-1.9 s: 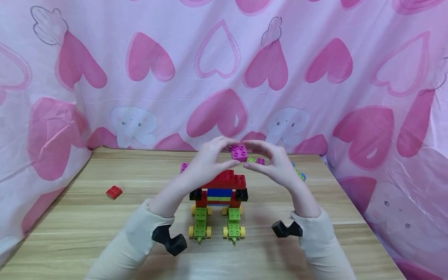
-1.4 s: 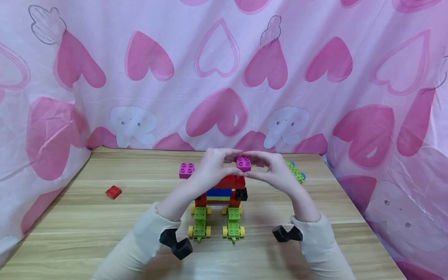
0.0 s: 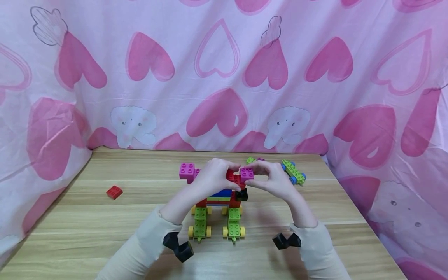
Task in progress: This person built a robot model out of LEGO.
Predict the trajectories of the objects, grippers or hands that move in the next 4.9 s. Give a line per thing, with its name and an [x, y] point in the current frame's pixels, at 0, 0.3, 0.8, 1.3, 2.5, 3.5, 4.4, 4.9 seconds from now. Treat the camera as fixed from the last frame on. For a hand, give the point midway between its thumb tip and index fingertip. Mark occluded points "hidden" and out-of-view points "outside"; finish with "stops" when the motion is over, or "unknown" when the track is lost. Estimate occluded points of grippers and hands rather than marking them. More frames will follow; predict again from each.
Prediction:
right hand: [246, 176] [247, 177] [246, 178] [244, 179] [254, 166] [262, 153] [261, 161] [261, 162]

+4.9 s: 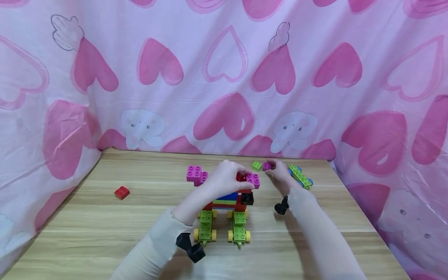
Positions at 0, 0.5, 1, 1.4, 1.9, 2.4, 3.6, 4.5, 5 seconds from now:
magenta 2x2 brick: [267, 166] [270, 167] [268, 158] [264, 158] [263, 170] [262, 173] stops
right hand: [267, 166] [269, 166] [269, 157] [265, 157] [263, 172] [262, 174] [260, 176] stops

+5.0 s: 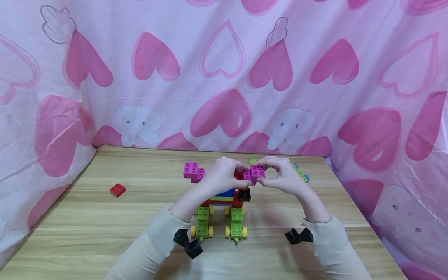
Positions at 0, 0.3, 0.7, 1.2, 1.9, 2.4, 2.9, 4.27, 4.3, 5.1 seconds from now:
flat red 2x2 brick: [118, 190] [118, 190] [118, 190] [118, 190] [118, 190] [118, 190] [118, 190] [118, 190] [118, 190] [147, 167]
left hand: [252, 178] [252, 178] [252, 175] [251, 170] [202, 149] [149, 151] [129, 165] [119, 190] [119, 190] [148, 167]

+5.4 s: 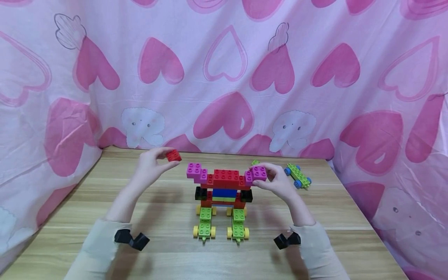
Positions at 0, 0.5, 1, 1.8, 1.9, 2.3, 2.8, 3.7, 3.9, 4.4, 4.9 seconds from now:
flat red 2x2 brick: [174, 156] [208, 155] [225, 165] [227, 170] stops
left hand: [175, 156] [210, 156] [230, 167] [231, 173] [231, 173] [232, 172] [232, 171] [233, 171] [232, 172] [230, 171] [230, 168]

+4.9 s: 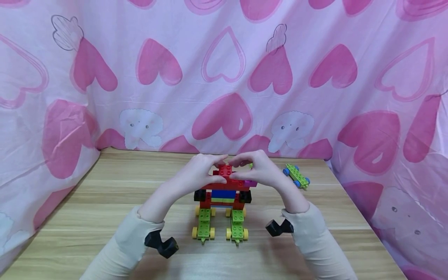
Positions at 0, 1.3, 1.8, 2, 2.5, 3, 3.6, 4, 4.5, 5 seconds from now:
left hand: [229, 169] [225, 174] [225, 174] [225, 175] [222, 176] [224, 177] [222, 180] [220, 183] stops

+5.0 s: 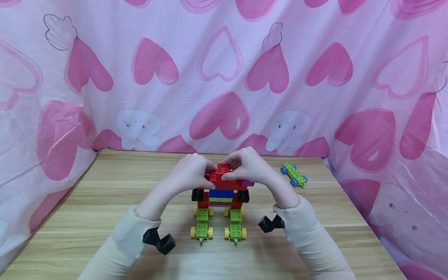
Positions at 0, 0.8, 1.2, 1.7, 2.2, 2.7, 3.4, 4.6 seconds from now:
left hand: [217, 183] [217, 182] [217, 182] [217, 182] [217, 182] [217, 181] [219, 180] [222, 175]
right hand: [221, 172] [223, 173] [222, 173] [222, 173] [221, 173] [221, 174] [223, 167] [254, 152]

